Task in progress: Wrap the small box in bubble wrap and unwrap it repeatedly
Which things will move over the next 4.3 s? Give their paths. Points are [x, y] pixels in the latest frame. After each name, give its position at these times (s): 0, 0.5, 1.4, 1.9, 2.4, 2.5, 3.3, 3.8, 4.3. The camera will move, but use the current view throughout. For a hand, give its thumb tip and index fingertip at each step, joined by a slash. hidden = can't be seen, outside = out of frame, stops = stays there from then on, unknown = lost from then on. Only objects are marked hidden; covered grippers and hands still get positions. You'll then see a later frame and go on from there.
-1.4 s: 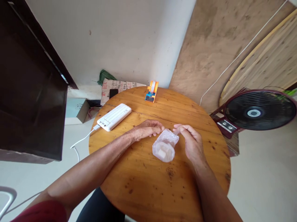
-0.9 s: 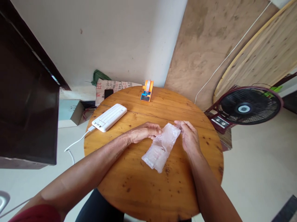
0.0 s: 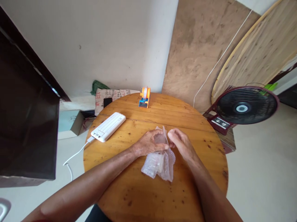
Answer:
pink bubble wrap sheet: [161, 157] [160, 154] [163, 142] [166, 137] [162, 132] [162, 132] [159, 145] [162, 147] [159, 147]
small white box with red logo: [159, 163] [158, 158] [157, 153] [164, 145] [161, 143] stops
left hand: [169, 148]/[168, 138] [166, 144]/[162, 127] [159, 138]/[152, 133] [157, 133]/[153, 130] [144, 126]/[143, 127] [144, 124]/[144, 123] [157, 218]/outside [163, 150]/[166, 129] [160, 160]/[159, 126]
right hand: [168, 133]/[169, 137] [165, 135]/[166, 133] [172, 130]/[171, 131] [178, 127]/[178, 128] [181, 127]/[180, 131] [179, 129]/[180, 132] [180, 132]/[181, 127] [179, 131]/[186, 122] [179, 131]/[185, 123]

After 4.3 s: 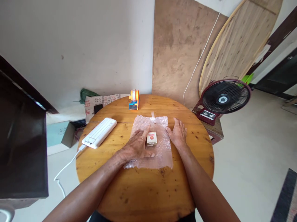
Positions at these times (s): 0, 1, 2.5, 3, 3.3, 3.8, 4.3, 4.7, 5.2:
pink bubble wrap sheet: [151, 144] [140, 134] [142, 129] [141, 138] [143, 130] [145, 138] [147, 139] stops
small white box with red logo: [152, 139] [143, 141] [183, 140] stops
left hand: [153, 156]/[150, 125] [146, 147]/[148, 137] [152, 134]/[151, 128] [150, 157]/[152, 137] [155, 141]/[155, 134] [152, 163]/[155, 136] [144, 140]/[145, 130] [142, 143]/[147, 129] [138, 150]/[148, 132]
right hand: [168, 127]/[174, 119] [138, 143]/[131, 137] [119, 136]/[127, 135] [148, 139]/[147, 136] unknown

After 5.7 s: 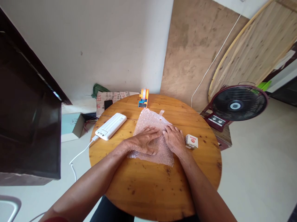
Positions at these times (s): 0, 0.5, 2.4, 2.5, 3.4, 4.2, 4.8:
pink bubble wrap sheet: [154, 138] [155, 139] [152, 130] [150, 131] [150, 140] stops
small white box with red logo: [192, 142] [192, 142] [131, 131] [136, 127] [154, 140] stops
left hand: [155, 155]/[162, 134] [159, 156]/[165, 141] [159, 152]/[161, 142] [158, 158]/[164, 144] [147, 137]/[154, 136] stops
right hand: [165, 132]/[165, 127] [167, 132]/[166, 128] [130, 131]/[133, 134] [135, 127]/[138, 130] [154, 148]/[153, 133] [156, 144]/[154, 135] [156, 144]/[155, 135]

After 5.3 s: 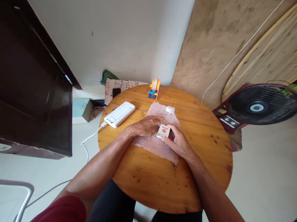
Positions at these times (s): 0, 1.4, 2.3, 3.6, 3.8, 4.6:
pink bubble wrap sheet: [158, 133] [164, 134] [164, 126] [165, 130] [164, 130] [159, 131]
small white box with red logo: [163, 131] [165, 132] [167, 136] [166, 140] [166, 139] hidden
left hand: [155, 130]/[160, 131] [160, 147]/[164, 147] [165, 134]/[165, 134] [170, 136]/[164, 137] [169, 136]/[166, 133] [148, 133]/[149, 128]
right hand: [164, 138]/[164, 128] [165, 139]/[166, 128] [171, 137]/[170, 133] [173, 136]/[173, 135] [174, 136]/[172, 130] [168, 138]/[167, 140]

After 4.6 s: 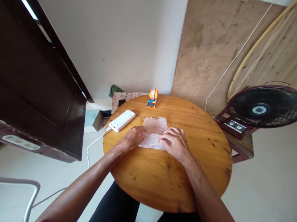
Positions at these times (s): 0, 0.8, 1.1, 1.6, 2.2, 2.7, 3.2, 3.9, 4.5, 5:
pink bubble wrap sheet: [154, 133] [154, 133] [153, 132] [157, 130] [162, 131] [165, 134] [169, 135] [165, 135] [165, 135] [162, 134]
left hand: [144, 136]/[146, 132] [145, 139]/[142, 141] [150, 136]/[144, 139] [159, 136]/[155, 138] [159, 144]/[161, 145] [159, 144]/[162, 145] [158, 145]/[161, 146] [158, 149]/[161, 148] [159, 149]/[166, 148] [157, 149]/[165, 142]
right hand: [161, 139]/[161, 141] [163, 140]/[153, 137] [164, 141]/[153, 141] [162, 140]/[155, 136] [166, 140]/[164, 127] [170, 135]/[170, 126] [175, 134]/[176, 136] [169, 143]/[173, 135] [169, 140]/[171, 135] [165, 136]/[168, 131]

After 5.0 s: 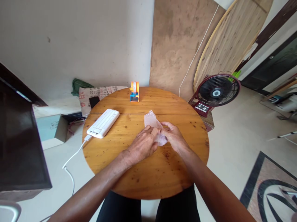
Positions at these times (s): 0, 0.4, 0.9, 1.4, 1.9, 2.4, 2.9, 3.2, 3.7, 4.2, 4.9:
pink bubble wrap sheet: [155, 128] [153, 126] [153, 129] [155, 127] [154, 128] [154, 127] [154, 127] [155, 127] [154, 127] [153, 122] [152, 130]
left hand: [153, 144]/[160, 135] [152, 145]/[160, 131] [156, 138]/[156, 136] [156, 139]/[155, 140] [156, 138]/[157, 139] [156, 139]/[156, 140] [156, 139]/[156, 140] [156, 139]/[155, 140] [155, 139]/[157, 134] [153, 135]/[155, 132] [151, 134]/[147, 118]
right hand: [158, 129]/[159, 124] [161, 137]/[159, 123] [160, 132]/[153, 119] [160, 126]/[158, 127] [154, 128]/[151, 130] [160, 119]/[159, 118] [152, 119]/[152, 119] [153, 118]/[154, 120] [152, 118]/[152, 119] [152, 115]/[151, 116] [157, 128]/[154, 129]

